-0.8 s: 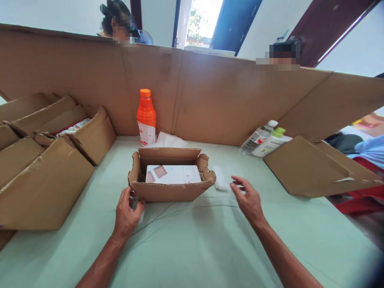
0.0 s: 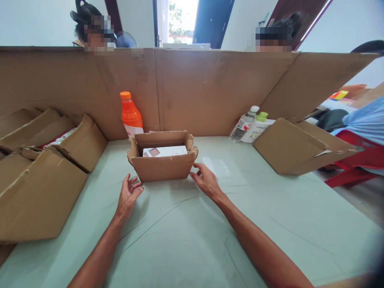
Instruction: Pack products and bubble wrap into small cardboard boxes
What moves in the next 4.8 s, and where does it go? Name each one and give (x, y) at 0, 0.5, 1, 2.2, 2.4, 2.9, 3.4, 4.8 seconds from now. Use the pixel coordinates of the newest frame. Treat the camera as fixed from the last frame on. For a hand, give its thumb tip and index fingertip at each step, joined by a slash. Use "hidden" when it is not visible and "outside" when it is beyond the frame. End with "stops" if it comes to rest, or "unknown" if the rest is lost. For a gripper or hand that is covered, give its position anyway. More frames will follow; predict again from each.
small open cardboard box with white product inside: (163, 158) (163, 160) (163, 160) (163, 160) (163, 160) (163, 160) (163, 160) (179, 159)
clear bubble wrap sheet: (216, 167) (210, 171) (175, 223) (181, 217) (181, 216) (186, 217) (186, 222) (187, 227)
left hand: (141, 186)/(130, 173) (150, 210)/(142, 195) (141, 231)/(138, 212) (167, 248)/(162, 237) (171, 247)/(166, 241) (176, 232)/(170, 228) (146, 236)/(149, 240) (159, 188)/(150, 168)
right hand: (193, 172)/(193, 166) (215, 181)/(215, 179) (196, 219)/(192, 213) (200, 204)/(200, 200) (199, 206)/(199, 203) (199, 207)/(199, 194) (211, 202)/(213, 190) (196, 171)/(198, 170)

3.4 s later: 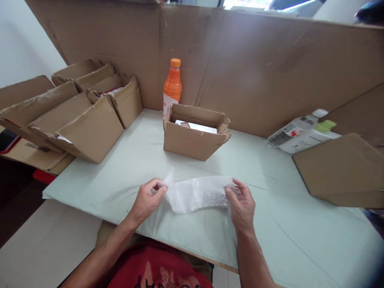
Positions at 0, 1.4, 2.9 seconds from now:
small open cardboard box with white product inside: (195, 134) (210, 139) (208, 140)
clear bubble wrap sheet: (197, 194) (197, 196) (192, 208)
left hand: (164, 187)/(165, 191) (182, 159)/(179, 140) (157, 179)/(163, 176)
right hand: (227, 187)/(232, 180) (221, 157)/(223, 158) (223, 229)/(225, 209)

